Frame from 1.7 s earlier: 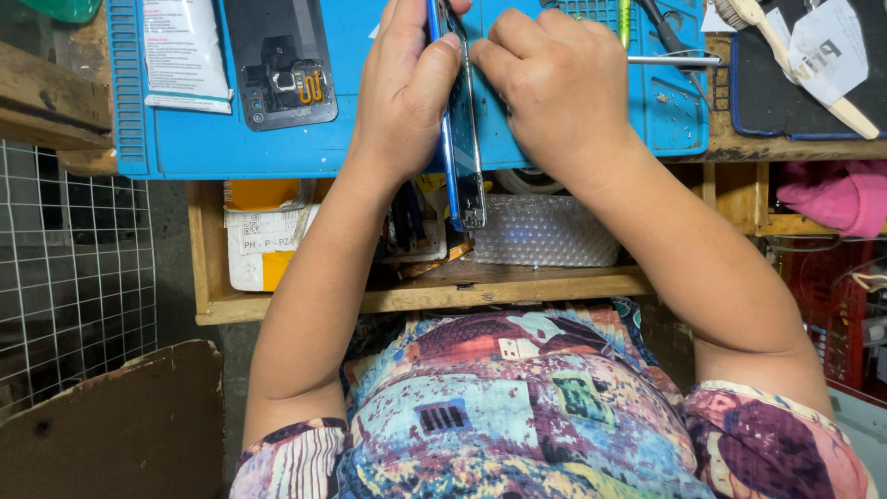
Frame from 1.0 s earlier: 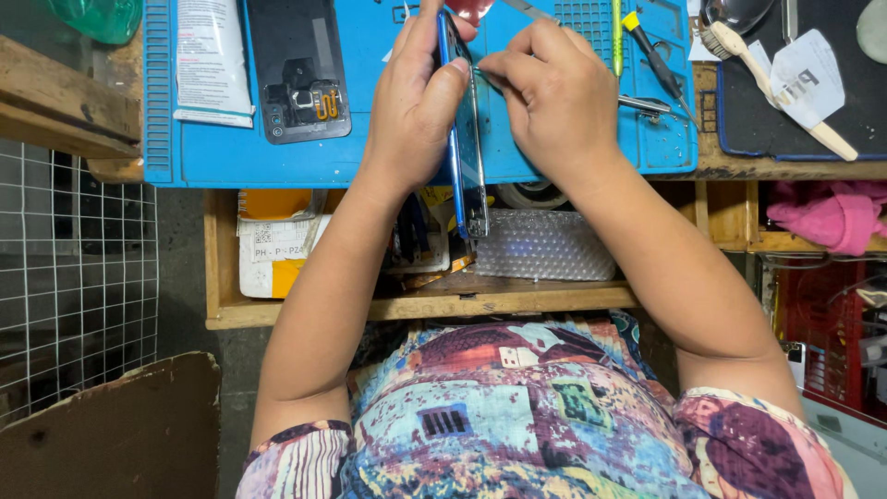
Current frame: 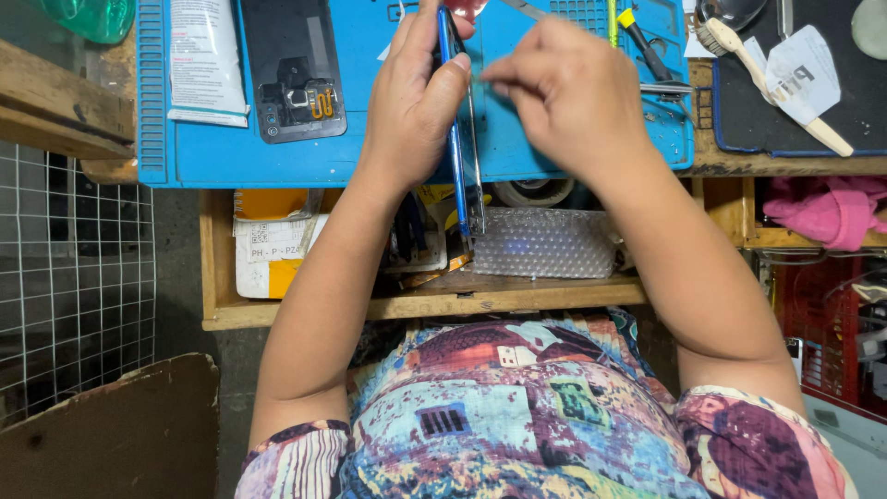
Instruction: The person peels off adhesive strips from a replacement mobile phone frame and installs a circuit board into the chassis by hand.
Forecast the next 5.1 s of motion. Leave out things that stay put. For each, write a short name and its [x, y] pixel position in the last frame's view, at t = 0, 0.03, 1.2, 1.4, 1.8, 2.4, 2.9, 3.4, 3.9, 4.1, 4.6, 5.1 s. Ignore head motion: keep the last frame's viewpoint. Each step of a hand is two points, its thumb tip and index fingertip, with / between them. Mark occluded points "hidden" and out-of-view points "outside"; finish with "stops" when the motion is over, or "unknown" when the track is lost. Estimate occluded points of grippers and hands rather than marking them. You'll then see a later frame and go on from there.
blue phone frame with battery: [463, 128] [465, 128] [467, 128] [464, 129] [464, 124] [467, 126] [466, 125] [466, 126] [466, 126] [466, 128] [447, 134] [509, 105]
silver utility knife: [643, 87] [646, 87] [596, 79] [591, 81] [582, 84] [581, 79] [586, 119] [585, 172] [586, 189] [681, 177] [555, 92] [555, 92]
left hand: [460, 69]/outside [462, 67]/outside [466, 69]/outside [465, 69]/outside [462, 66]/[464, 15] [466, 67]/[465, 25] [462, 66]/[465, 30] [461, 66]/[464, 30] [463, 71]/[460, 19] [462, 72]/outside [445, 79]/outside [408, 40]/outside
right hand: [501, 89]/[494, 83] [502, 84]/[496, 76] [488, 72]/[491, 66] [486, 78]/[491, 70] [483, 77]/[487, 66] [492, 71]/[496, 66] [490, 119]/[496, 111] [497, 177]/[499, 168] [510, 193]/[503, 181] [551, 156]/[527, 127] [489, 182]/[482, 122] [570, 169]/[554, 122]

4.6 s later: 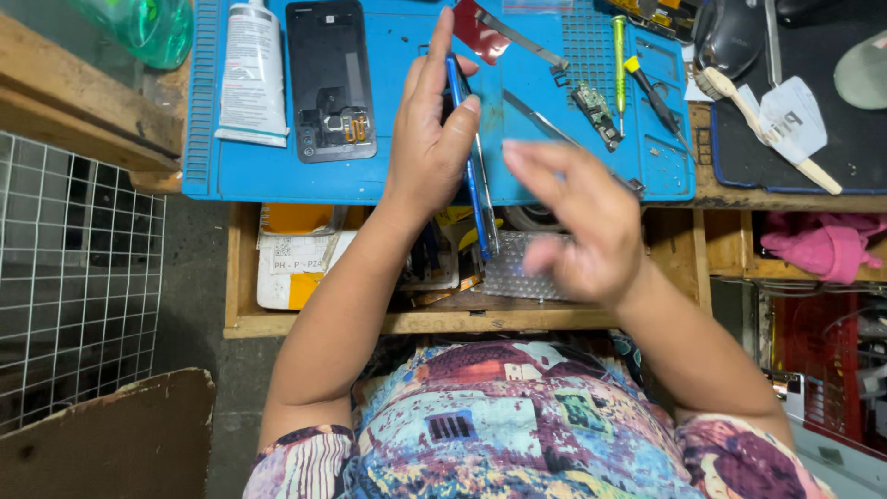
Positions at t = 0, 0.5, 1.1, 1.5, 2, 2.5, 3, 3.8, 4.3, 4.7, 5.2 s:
blue phone frame with battery: [473, 158] [533, 134] [543, 144] [549, 159] [550, 177] [534, 202] [535, 214] [544, 228] [503, 191] stops
silver utility knife: [565, 139] [565, 139] [565, 139] [565, 139] [565, 139] [565, 139] [565, 139] [565, 139] [565, 139] [549, 93] [563, 119]
left hand: [473, 108]/[439, 21] [446, 74]/[440, 16] [477, 97]/[481, 47] [445, 86]/[440, 48] [510, 147]/[507, 107] [506, 128]/[509, 118] [545, 182]/[526, 170] [537, 221]/[549, 150] [481, 246]/[515, 213] stops
right hand: [513, 202]/[511, 148] [588, 194]/[573, 152] [592, 187]/[614, 119] [597, 188]/[629, 114] [594, 201]/[619, 130] [588, 216]/[604, 139] [585, 221]/[600, 137] [588, 192]/[592, 120] [523, 111]/[531, 90] [563, 120]/[551, 93] [487, 106]/[490, 98]

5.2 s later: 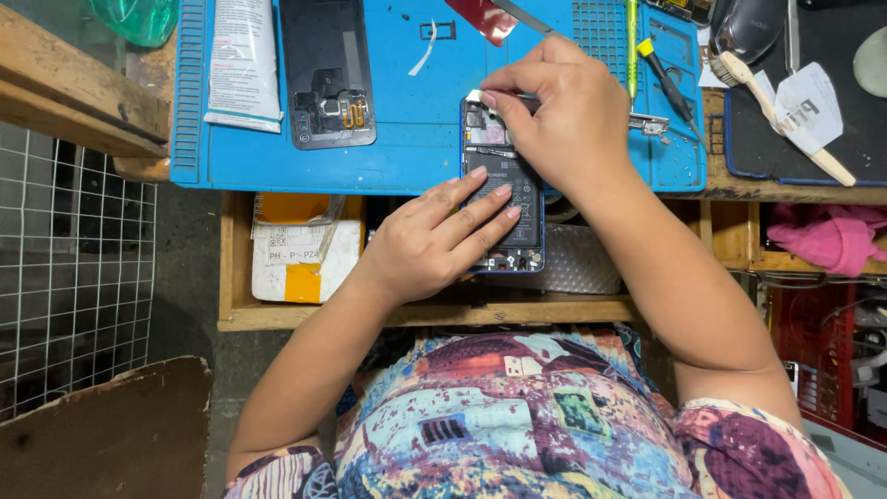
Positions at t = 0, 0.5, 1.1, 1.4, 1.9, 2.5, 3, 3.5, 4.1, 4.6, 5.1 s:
blue phone frame with battery: [503, 184] [503, 185] [504, 183] [504, 182] [504, 184] [505, 185] [503, 185] [499, 165] [498, 162] stops
silver utility knife: [568, 111] [567, 117] [567, 121] [568, 117] [569, 123] [578, 145] [579, 150] [572, 154] [562, 157] [563, 166] [563, 166]
left hand: [480, 238]/[512, 208] [484, 236]/[514, 208] [485, 236]/[515, 207] [484, 237]/[516, 207] [484, 236]/[516, 208] [485, 237]/[514, 210] [485, 240]/[511, 210] [473, 221]/[495, 191] [491, 254]/[472, 211] [494, 248]/[474, 209] [494, 247]/[474, 208]
right hand: [487, 95]/[490, 87] [483, 98]/[487, 91] [480, 105]/[483, 103] [483, 110]/[483, 106] [486, 118]/[484, 114] [485, 138]/[484, 134] [486, 151]/[480, 147] [487, 143]/[480, 130] [471, 143]/[476, 137] [468, 152]/[472, 146] [470, 159]/[472, 152]

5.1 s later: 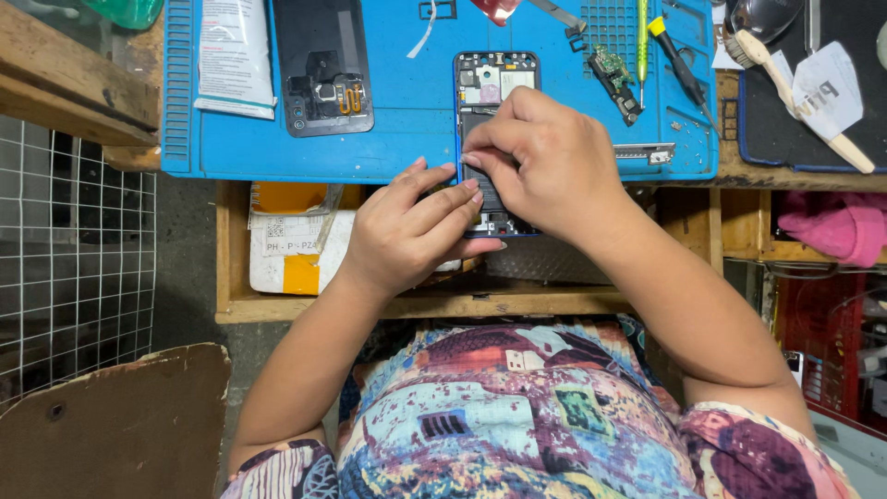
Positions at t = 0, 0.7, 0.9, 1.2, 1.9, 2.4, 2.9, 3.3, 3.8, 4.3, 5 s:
silver utility knife: [568, 154] [569, 161] [571, 170] [576, 169] [580, 183] [579, 196] [581, 191] [571, 136] [574, 128] [581, 141] [584, 152]
left hand: [496, 238]/[474, 198] [505, 238]/[416, 102] [505, 235]/[428, 89] [503, 230]/[442, 88] [504, 231]/[438, 85] [498, 229]/[436, 86] [499, 232]/[429, 81] [509, 243]/[398, 76] [510, 243]/[389, 70] [510, 241]/[396, 69] [509, 230]/[410, 71]
right hand: [470, 146]/[472, 139] [470, 165]/[472, 153] [471, 173]/[473, 161] [469, 172]/[472, 163] [469, 179]/[473, 171] [468, 190]/[471, 182] [479, 192]/[478, 183] [470, 131]/[472, 118] [466, 124]/[473, 111] [466, 130]/[474, 124] [469, 158]/[477, 154]

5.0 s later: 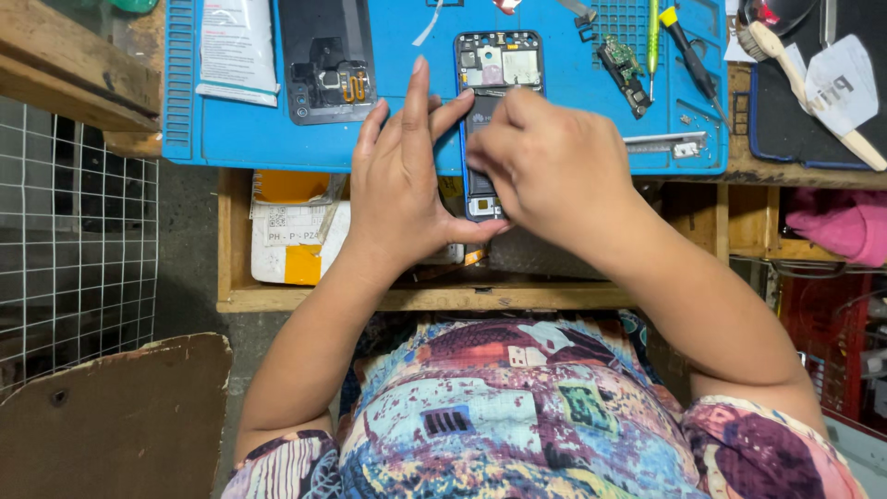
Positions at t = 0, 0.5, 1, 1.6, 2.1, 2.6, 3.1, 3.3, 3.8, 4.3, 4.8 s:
blue phone frame with battery: [500, 126] [501, 127] [498, 128] [500, 124] [500, 132] [503, 124] [450, 132] [446, 124] [447, 128] [443, 131] [448, 139]
silver utility knife: [589, 147] [588, 157] [586, 183] [618, 166] [727, 137] [767, 111] [778, 40] outside outside outside outside
left hand: [512, 226]/[415, 62] [508, 225]/[424, 67] [499, 226]/[430, 68] [498, 220]/[478, 109] [465, 233]/[489, 109] [491, 185]/[558, 147] [530, 193]/[570, 44] [538, 188]/[533, 34] [485, 87]/[455, 82] [492, 110]/[494, 84] [521, 186]/[510, 89]
right hand: [472, 152]/[480, 148] [474, 157]/[478, 151] [478, 189]/[479, 188] [485, 210]/[480, 204] [732, 89]/[709, 72] [757, 127]/[790, 81] [778, 76]/[793, 31] [732, 30]/outside outside [546, 105]/[557, 86] [545, 98]/[565, 95]

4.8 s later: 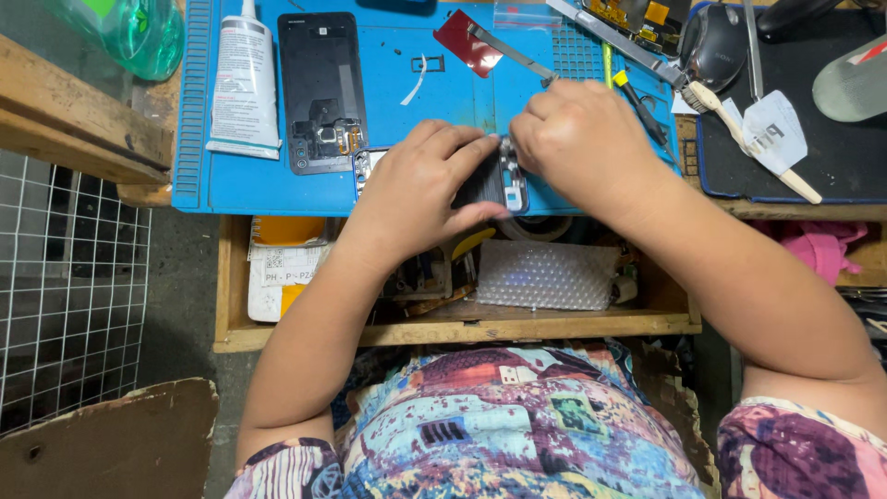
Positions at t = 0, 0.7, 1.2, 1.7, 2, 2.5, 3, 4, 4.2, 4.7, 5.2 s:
blue phone frame with battery: [441, 180] [442, 182] [441, 183] [440, 184] [441, 184] [440, 184] [443, 183] [436, 183] [433, 183] [420, 184] [420, 184]
small green circuit board: [576, 114] [576, 114] [579, 111] [549, 164] [536, 149] stops
black speaker module: [590, 137] [590, 137] [602, 123] [567, 117] [564, 133] [584, 127] [578, 122] [565, 113] stops
tiny black rubber gasket: [549, 95] [549, 95] [549, 95] [549, 95] [549, 95] [549, 95] [553, 94] [559, 136] [550, 138] [541, 135] [541, 135]
left hand: [505, 219]/[491, 139] [504, 231]/[517, 140] [502, 230]/[514, 160] [504, 228]/[497, 128] [505, 232]/[494, 129] [507, 231]/[490, 126] [512, 232]/[486, 127] [506, 196]/[493, 132] [501, 173]/[503, 153] [526, 149]/[534, 132] [526, 150]/[525, 140]
right hand: [521, 147]/[538, 144] [610, 105]/[616, 89] [583, 136]/[597, 92] [569, 169]/[563, 122] [566, 157]/[547, 111] [614, 141]/[605, 126] [558, 105]/[564, 97] [571, 137]/[571, 134] [555, 145]/[555, 137] [547, 151]/[547, 136] [549, 153]/[559, 115]

